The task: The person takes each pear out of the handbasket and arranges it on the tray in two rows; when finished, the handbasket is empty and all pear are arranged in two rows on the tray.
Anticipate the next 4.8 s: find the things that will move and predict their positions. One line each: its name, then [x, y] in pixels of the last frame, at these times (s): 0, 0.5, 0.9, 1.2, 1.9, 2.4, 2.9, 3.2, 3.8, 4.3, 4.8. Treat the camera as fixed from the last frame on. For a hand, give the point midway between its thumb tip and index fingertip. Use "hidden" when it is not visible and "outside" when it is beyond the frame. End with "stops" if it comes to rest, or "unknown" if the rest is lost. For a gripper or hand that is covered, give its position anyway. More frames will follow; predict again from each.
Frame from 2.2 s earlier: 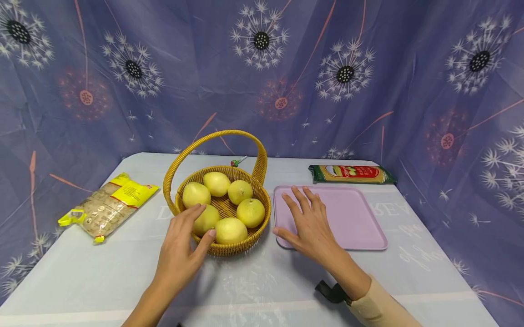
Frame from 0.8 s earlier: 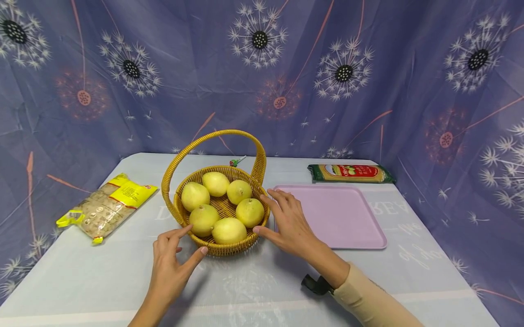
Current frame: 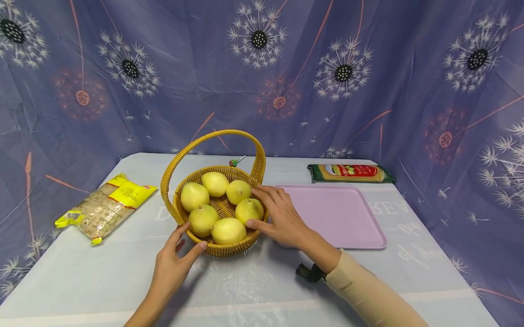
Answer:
right hand: [250, 208] [241, 198] [234, 192] [230, 190] [227, 184] [229, 185] [230, 190] [230, 192] [229, 192] [229, 190] [224, 187]

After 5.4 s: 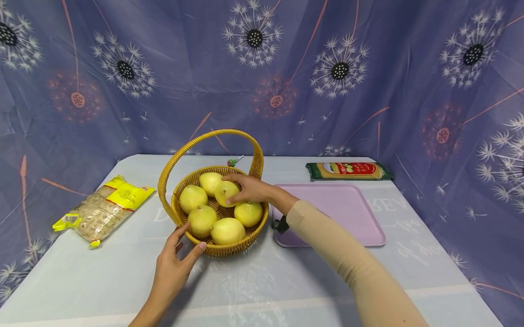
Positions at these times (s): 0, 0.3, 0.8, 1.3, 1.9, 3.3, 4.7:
yellow pear: [227, 193] [227, 193] [227, 186] [232, 181] [251, 182] [286, 184] [285, 189]
right hand: [221, 190] [222, 190] [223, 182] [228, 178] [250, 178] [287, 179] [285, 183]

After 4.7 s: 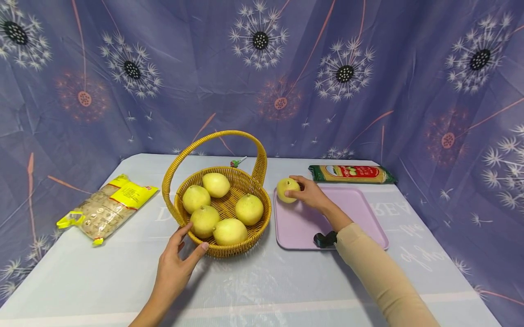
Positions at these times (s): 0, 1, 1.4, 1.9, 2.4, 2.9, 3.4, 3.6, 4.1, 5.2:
yellow pear: [250, 210] [250, 210] [250, 210] [250, 210] [250, 210] [250, 210] [250, 210] [250, 210] [247, 209] [239, 207]
right hand: [288, 185] [290, 185] [293, 182] [293, 177] [279, 182] [258, 193] [246, 199] [243, 201] [244, 204] [234, 204]

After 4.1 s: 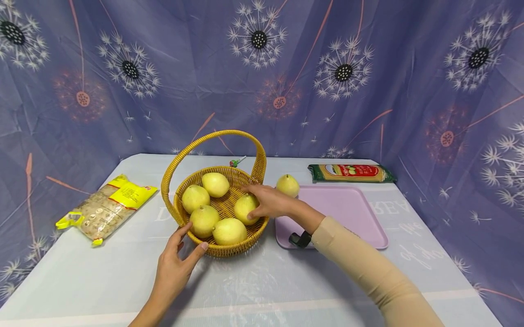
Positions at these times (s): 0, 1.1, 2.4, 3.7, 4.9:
yellow pear: [246, 209] [238, 206] [236, 203] [273, 183] [319, 186]
right hand: [244, 204] [233, 203] [230, 200] [269, 177] [317, 179]

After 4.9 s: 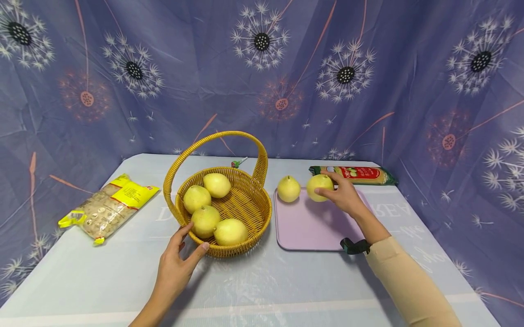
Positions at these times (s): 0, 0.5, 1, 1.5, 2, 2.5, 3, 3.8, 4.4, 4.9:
right hand: [319, 180] [322, 182] [321, 182] [321, 182] [321, 181] [324, 177] [316, 176] [270, 198] [242, 215] [229, 223]

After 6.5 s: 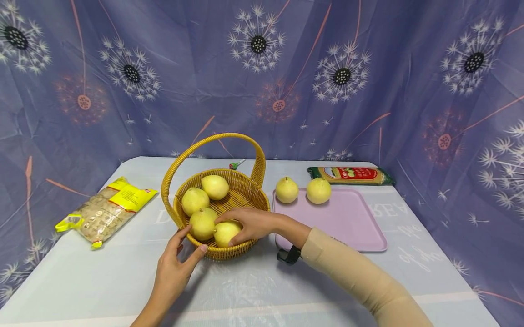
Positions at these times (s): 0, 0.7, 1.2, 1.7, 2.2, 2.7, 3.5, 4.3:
yellow pear: [228, 233] [229, 226] [236, 218] [259, 204] [288, 194] [312, 190] [343, 183] [350, 187]
right hand: [220, 236] [221, 226] [232, 218] [256, 203] [288, 192] [314, 186] [345, 178] [354, 181]

